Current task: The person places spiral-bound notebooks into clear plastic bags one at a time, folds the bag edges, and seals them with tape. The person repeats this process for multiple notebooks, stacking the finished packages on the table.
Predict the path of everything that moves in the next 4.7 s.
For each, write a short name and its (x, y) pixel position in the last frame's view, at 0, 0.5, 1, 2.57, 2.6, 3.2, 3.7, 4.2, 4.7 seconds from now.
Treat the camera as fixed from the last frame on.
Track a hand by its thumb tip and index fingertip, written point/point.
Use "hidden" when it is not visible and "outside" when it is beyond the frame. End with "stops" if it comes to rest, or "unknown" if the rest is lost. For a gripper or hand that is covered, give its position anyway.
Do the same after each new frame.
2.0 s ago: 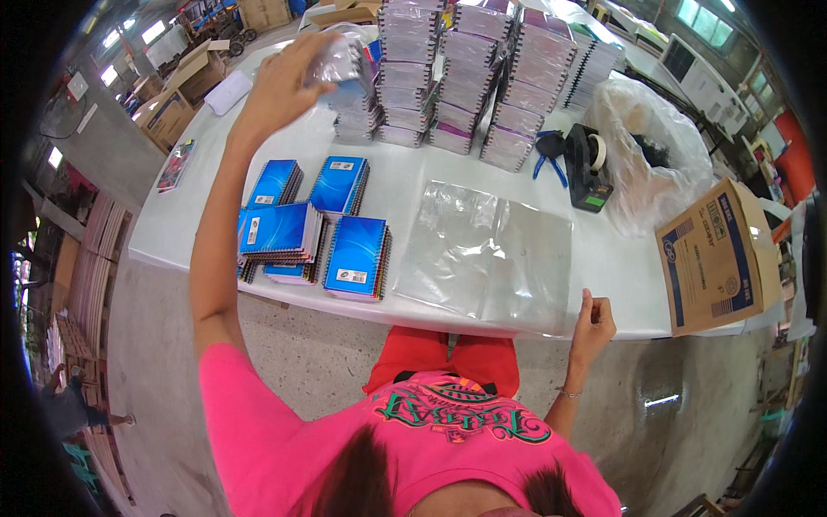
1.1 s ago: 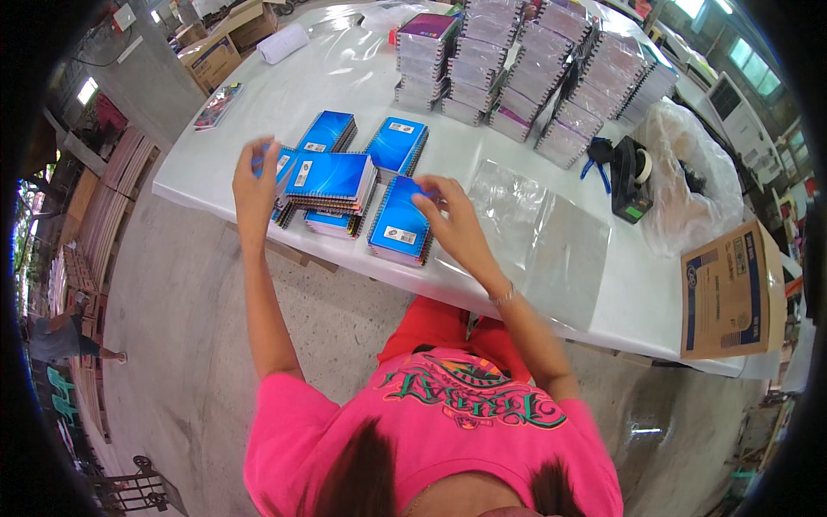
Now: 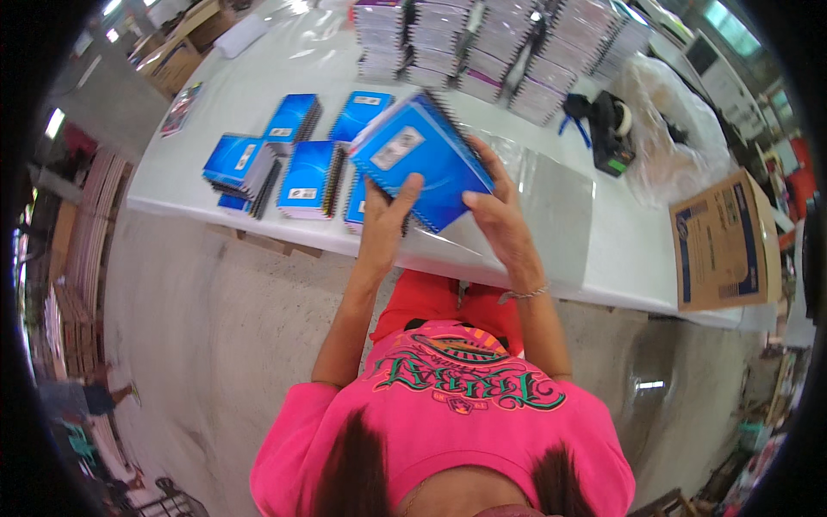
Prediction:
stack of blue spiral notebooks: (421, 160) (524, 197) (520, 201) (522, 195) stops
left hand: (417, 175)/(392, 148) (527, 220)/(507, 164) (502, 229)/(489, 174) (505, 183)/(484, 175) (501, 180)/(478, 170) (466, 175)/(447, 154) (466, 174)/(448, 146) (477, 150)/(467, 156) (513, 155)/(500, 156)
right hand: (466, 197)/(471, 142) (518, 232)/(541, 185) (511, 237)/(537, 188) (546, 202)/(544, 205) (551, 203)/(550, 204) (562, 229)/(573, 216) (578, 225)/(588, 216) (572, 197)/(572, 205) (553, 179)/(553, 187)

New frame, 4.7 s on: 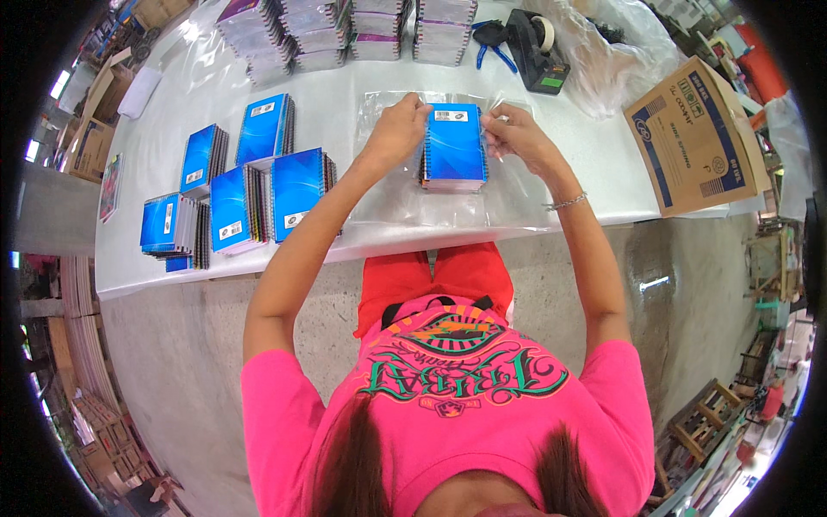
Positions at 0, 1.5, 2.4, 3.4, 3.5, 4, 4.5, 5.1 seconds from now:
left hand: (429, 108)/(417, 113) (454, 171)/(453, 121) (450, 157)/(448, 123) unknown
right hand: (481, 119)/(485, 127) (464, 123)/(465, 130) (455, 163)/(453, 114) (565, 69)/(561, 75) (565, 80)/(561, 87) (460, 130)/(470, 132) (451, 144)/(486, 142) (480, 150)/(510, 100)

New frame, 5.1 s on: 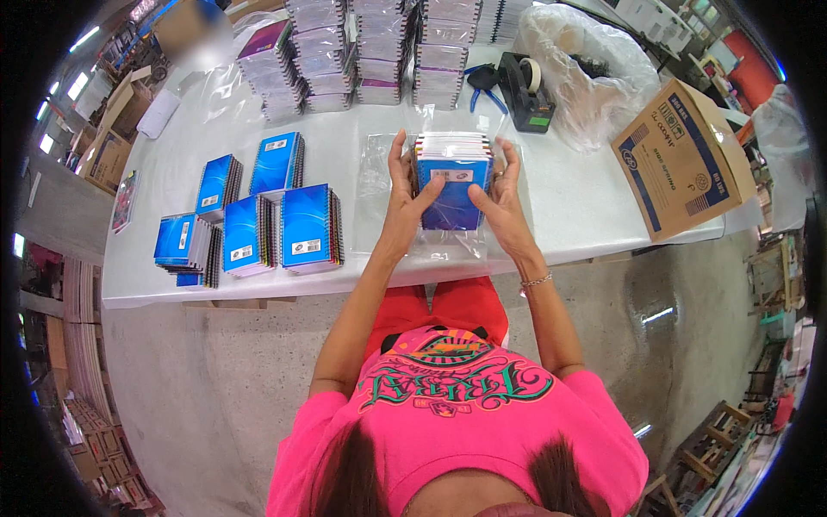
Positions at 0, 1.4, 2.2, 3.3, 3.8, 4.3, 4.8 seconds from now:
left hand: (443, 174)/(407, 136) (453, 188)/(412, 134) (449, 166)/(446, 144) (442, 187)/(447, 177) (450, 185)/(452, 177) (454, 186)/(454, 181) (446, 186)/(447, 184)
right hand: (469, 186)/(498, 139) (457, 196)/(480, 149) (467, 166)/(466, 158) (498, 140)/(490, 131) (545, 93)/(547, 98) (574, 139)/(575, 146) (467, 173)/(470, 188)

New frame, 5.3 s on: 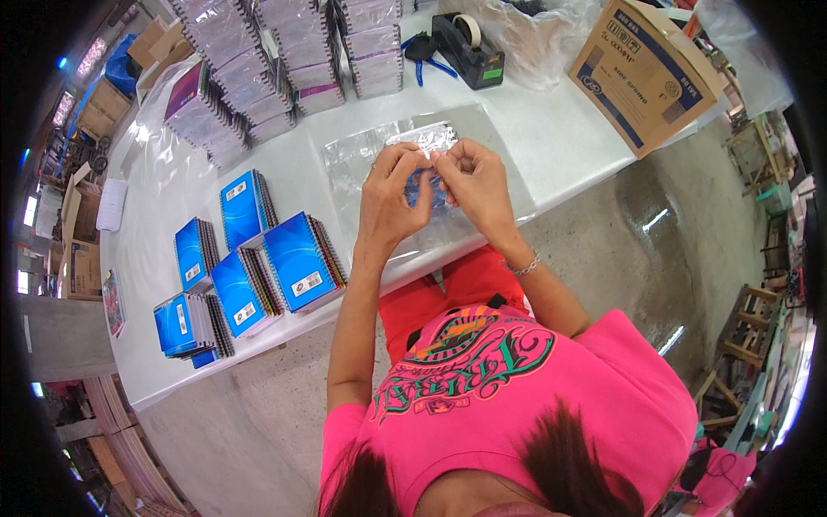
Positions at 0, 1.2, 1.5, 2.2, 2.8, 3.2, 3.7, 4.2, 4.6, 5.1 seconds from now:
stack of blue spiral notebooks: (428, 164) (404, 129) (407, 172) (413, 180) stops
clear plastic wrapping sheet: (428, 167) (405, 129) (407, 172) stops
left hand: (424, 177)/(424, 160) (385, 165)/(330, 129) (424, 191)/(373, 150) (381, 193)/(382, 165) (405, 144)/(383, 127) (318, 104)/(311, 65) (408, 190)/(383, 164) (401, 175)/(398, 166) (400, 158)/(391, 152) (393, 146)/(387, 143)
right hand: (435, 155)/(443, 171) (426, 150)/(434, 82) (419, 201)/(407, 132) (445, 165)/(430, 149) (405, 93)/(382, 78) (447, 62)/(430, 44) (436, 196)/(421, 151) (419, 170)/(408, 155) (416, 160)/(409, 149) (414, 156)/(397, 143)

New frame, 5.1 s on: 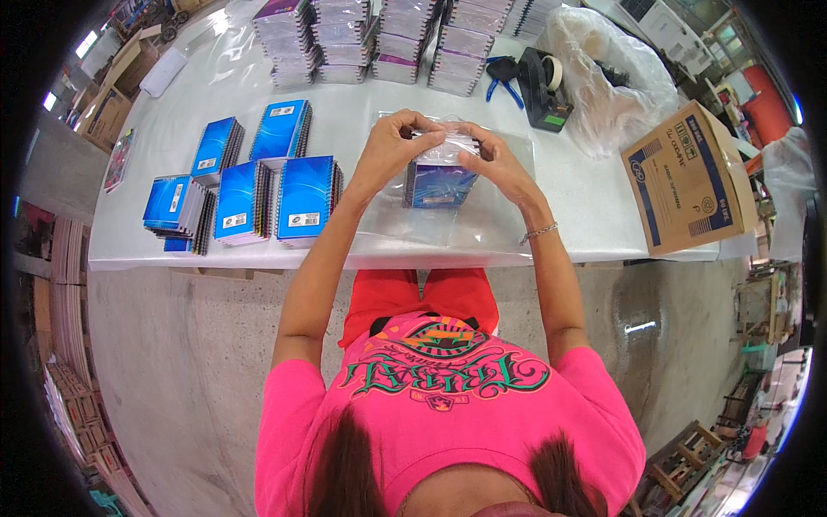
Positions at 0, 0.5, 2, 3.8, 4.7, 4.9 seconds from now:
stack of blue spiral notebooks: (441, 172) (440, 172) (451, 166) (392, 103) (277, 5) (277, 5)
clear plastic wrapping sheet: (441, 169) (440, 171) (451, 166) (392, 103) (277, 5) (277, 5)
left hand: (441, 137)/(436, 133) (435, 144)/(435, 135) (446, 170)/(447, 158) (376, 116)/(386, 49) (201, 100)/(179, 73) (139, 183)/(130, 208)
right hand: (456, 154)/(446, 137) (448, 172)/(448, 135) (574, 130)/(574, 138) (515, 205)/(526, 225) (382, 218)/(378, 215) (362, 242)/(360, 232)

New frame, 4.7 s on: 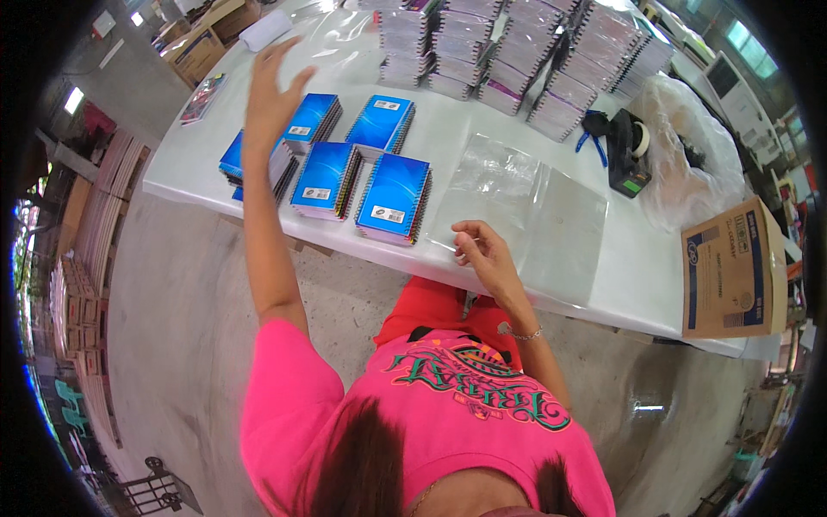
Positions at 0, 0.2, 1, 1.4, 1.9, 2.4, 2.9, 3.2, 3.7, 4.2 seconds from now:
stack of blue spiral notebooks: (248, 158) (248, 158) (264, 135) (528, 206) (528, 214) (537, 214) stops
left hand: (313, 71)/(295, 38) (222, 129)/(203, 150) (244, 114)/(237, 115) (528, 227)/(530, 168) (512, 236)/(502, 174) (538, 216)/(517, 181) (534, 201)/(515, 198) (533, 199)/(517, 196) (485, 182)/(460, 155) (462, 185)/(450, 155)
right hand: (458, 236)/(453, 231) (434, 252)/(432, 242) (480, 252)/(474, 247) (522, 245)/(561, 185) (525, 250)/(555, 204) (547, 236)/(556, 207) (548, 220)/(541, 215) (547, 220)/(538, 216) (587, 251)/(619, 253) (584, 248)/(602, 233)

